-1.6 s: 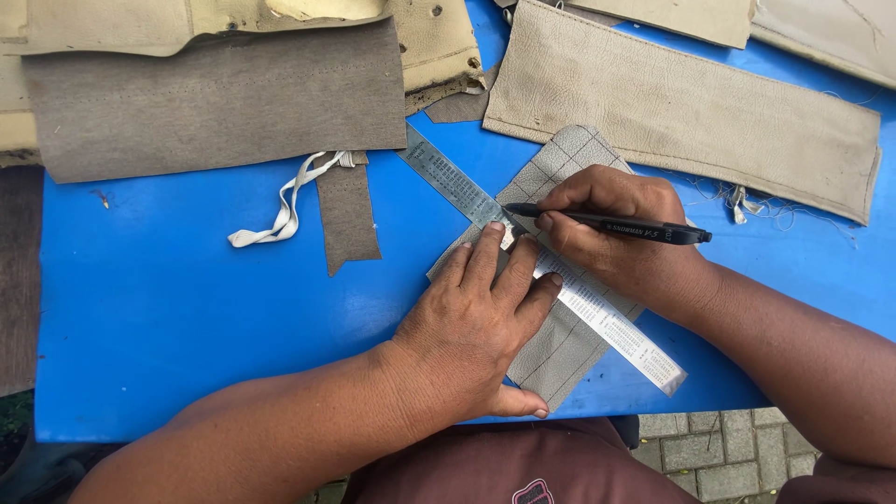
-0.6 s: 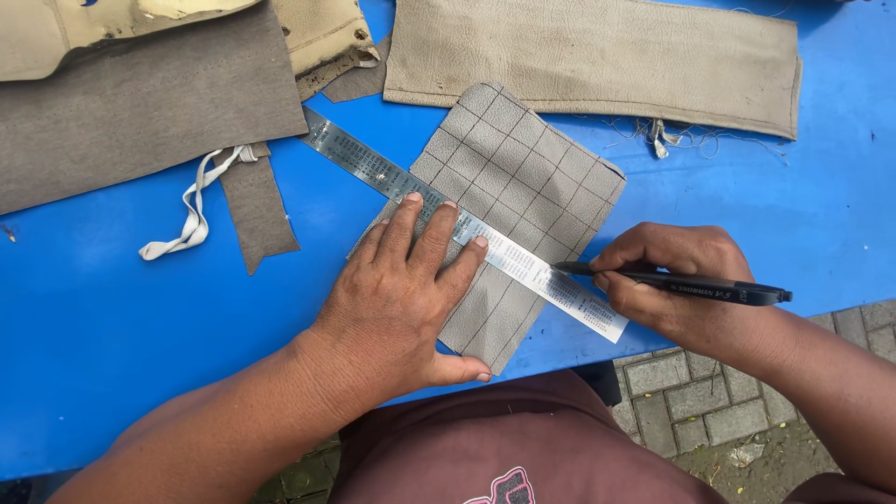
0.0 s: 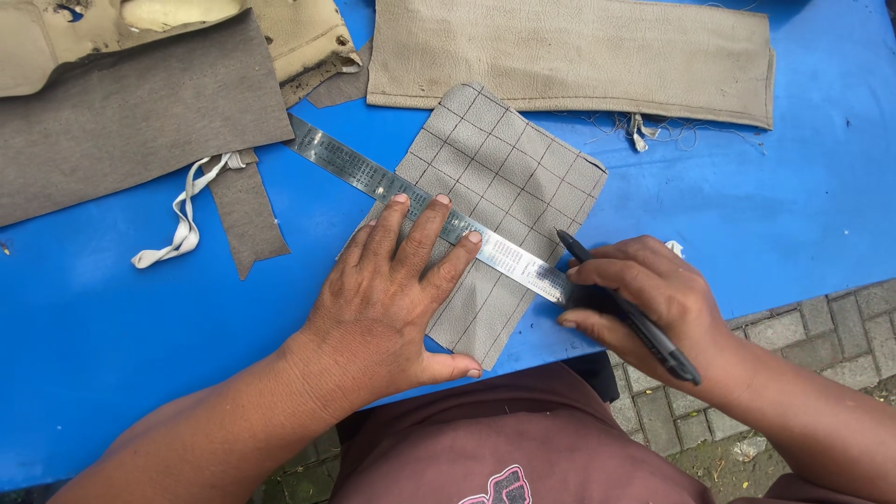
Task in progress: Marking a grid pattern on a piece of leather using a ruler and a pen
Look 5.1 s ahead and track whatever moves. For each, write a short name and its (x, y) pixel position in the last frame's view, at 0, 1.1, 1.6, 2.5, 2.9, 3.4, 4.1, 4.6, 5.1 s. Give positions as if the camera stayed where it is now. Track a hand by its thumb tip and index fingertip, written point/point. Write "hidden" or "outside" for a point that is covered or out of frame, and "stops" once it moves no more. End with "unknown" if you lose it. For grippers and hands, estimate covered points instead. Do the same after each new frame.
steel ruler: (451, 224) (423, 205) (434, 204) (428, 220) (426, 220) (422, 231) (419, 241) (425, 247) (431, 247)
black pen: (629, 308) (570, 323) (578, 318) (579, 320) (583, 314) (579, 341) (585, 333) (584, 297) (606, 254)
large dark gray-brown leather sheet: (109, 123) (109, 123) (58, 118) (77, 117) stops
left hand: (474, 377)/(475, 240) (446, 358)/(429, 269) (280, 155)/(248, 83) (327, 174)/(312, 134) (463, 380)/(472, 284) (469, 385)/(468, 267) (469, 381)/(473, 277) stops
right hand: (562, 324)/(575, 274) (557, 298)/(528, 280) (551, 291)/(537, 282) (542, 289)/(536, 283) (545, 293)/(540, 280) (547, 322)/(530, 313) (541, 316)/(530, 302) (546, 281)/(534, 263) (542, 259)/(528, 240)

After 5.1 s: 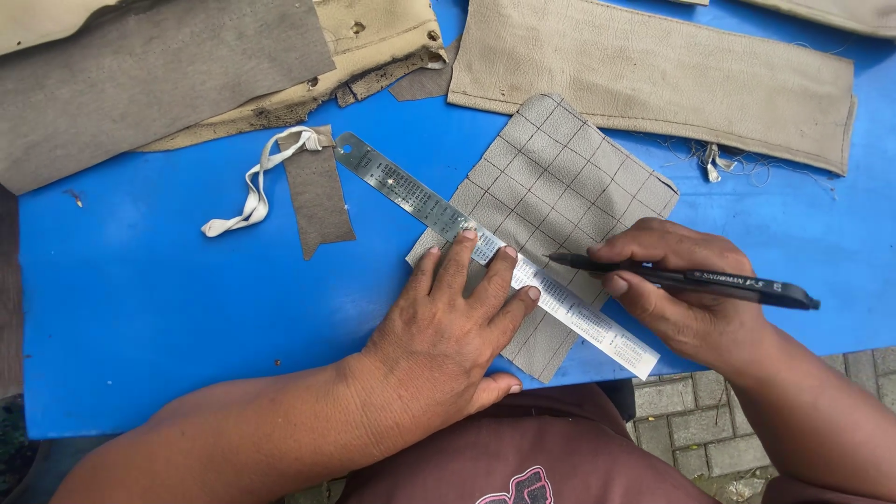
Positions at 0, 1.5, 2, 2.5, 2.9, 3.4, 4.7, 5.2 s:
steel ruler: (490, 249) (487, 248) (483, 248) (483, 245) (491, 247) (495, 211) (754, 107) (505, 180)
black pen: (683, 280) (562, 221) (634, 274) (719, 336) (797, 348) (701, 331) (829, 289) (676, 313)
gray leather piece with grid lines: (542, 235) (542, 235) (542, 235) (542, 235) (542, 235) (548, 232) (607, 178) (612, 180)
left hand: (515, 389)/(533, 288) (518, 393)/(531, 288) (514, 392)/(528, 288) (509, 392)/(534, 288) (514, 391)/(540, 288) (524, 416)/(537, 336) (620, 259)/(654, 171) (523, 315)/(510, 271)
right hand: (612, 276)/(598, 255) (505, 223)/(505, 216) (575, 270)/(567, 262) (643, 323)/(638, 316) (724, 323)/(713, 303) (645, 304)/(665, 291) (758, 261)/(822, 256) (618, 307)/(644, 277)

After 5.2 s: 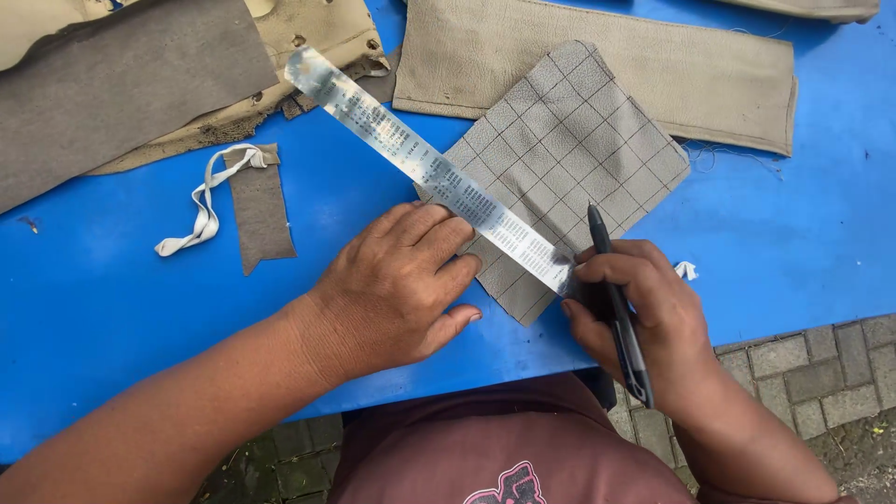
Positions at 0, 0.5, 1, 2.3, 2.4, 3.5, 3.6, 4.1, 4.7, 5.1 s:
steel ruler: (451, 186) (455, 200) (457, 202) (467, 214) (465, 214) (455, 213) (454, 211) (456, 217) stops
black pen: (620, 305) (584, 327) (578, 343) (645, 244) (603, 212) (508, 219) (500, 230) (500, 246) (542, 257) (567, 293)
left hand: (476, 317)/(457, 275) (467, 326)/(476, 248) (464, 319)/(475, 241) (464, 320)/(479, 244) (464, 319)/(477, 244) (461, 318)/(471, 241) (461, 315)/(470, 239) (461, 316)/(472, 236) (464, 319)/(471, 243) (468, 320)/(475, 244)
right hand: (568, 303)/(587, 272) (549, 299)/(555, 288) (560, 324)/(548, 306) (573, 239)/(566, 216) (542, 210)/(540, 195) (468, 223)/(464, 198) (466, 218)/(462, 204) (477, 238)/(459, 218) (507, 240)/(496, 226) (520, 296)/(520, 268)

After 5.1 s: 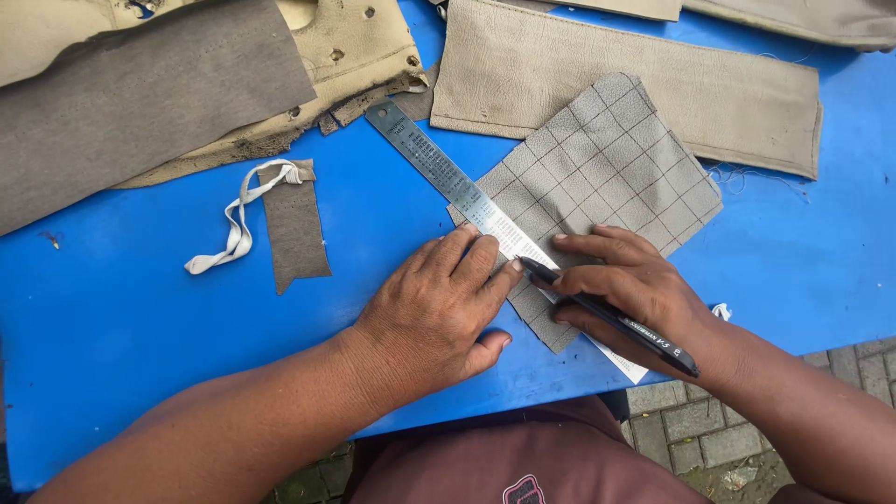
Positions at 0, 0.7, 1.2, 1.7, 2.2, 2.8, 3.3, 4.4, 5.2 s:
steel ruler: (501, 235) (510, 237) (515, 238) (515, 239) (514, 240) (504, 237) (503, 237) (512, 237) (599, 140)
black pen: (609, 316) (580, 353) (576, 359) (640, 322) (679, 253) (580, 208) (573, 210) (741, 371) (720, 283)
gray leather piece with grid lines: (584, 210) (584, 210) (584, 210) (584, 210) (584, 210) (584, 210) (584, 210) (584, 210) (531, 246)
left hand: (504, 341)/(516, 266) (502, 339)/(516, 265) (501, 339)/(520, 264) (503, 335)/(533, 272) (501, 332)/(529, 274) (499, 338)/(526, 273) (501, 337)/(528, 273) (499, 335)/(529, 274) (480, 274)/(495, 224)
right hand: (559, 317)/(561, 289) (562, 341)/(560, 305) (542, 355)/(557, 313) (590, 315)/(605, 297) (631, 235)/(609, 213) (535, 201)/(546, 190) (527, 205)/(535, 198) (682, 349)/(684, 342) (675, 281)/(698, 254)

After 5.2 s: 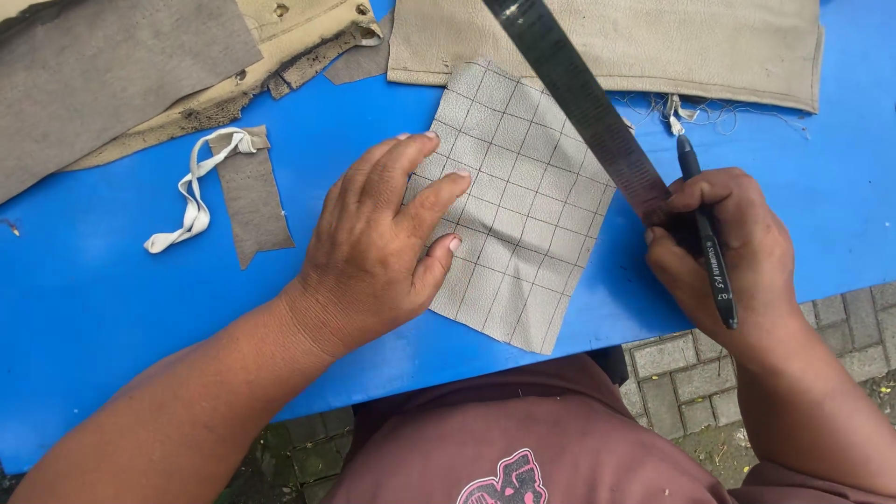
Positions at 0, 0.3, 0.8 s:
steel ruler: (570, 84) (579, 37) (604, 78)
black pen: (707, 232) (684, 180) (580, 254)
gray leather piece with grid lines: (507, 207) (517, 220) (465, 170)
left hand: (450, 238)/(459, 183) (455, 240)/(458, 140) (392, 223)/(394, 177)
right hand: (661, 234)/(682, 203) (663, 182)/(674, 156) (550, 245)/(556, 230)

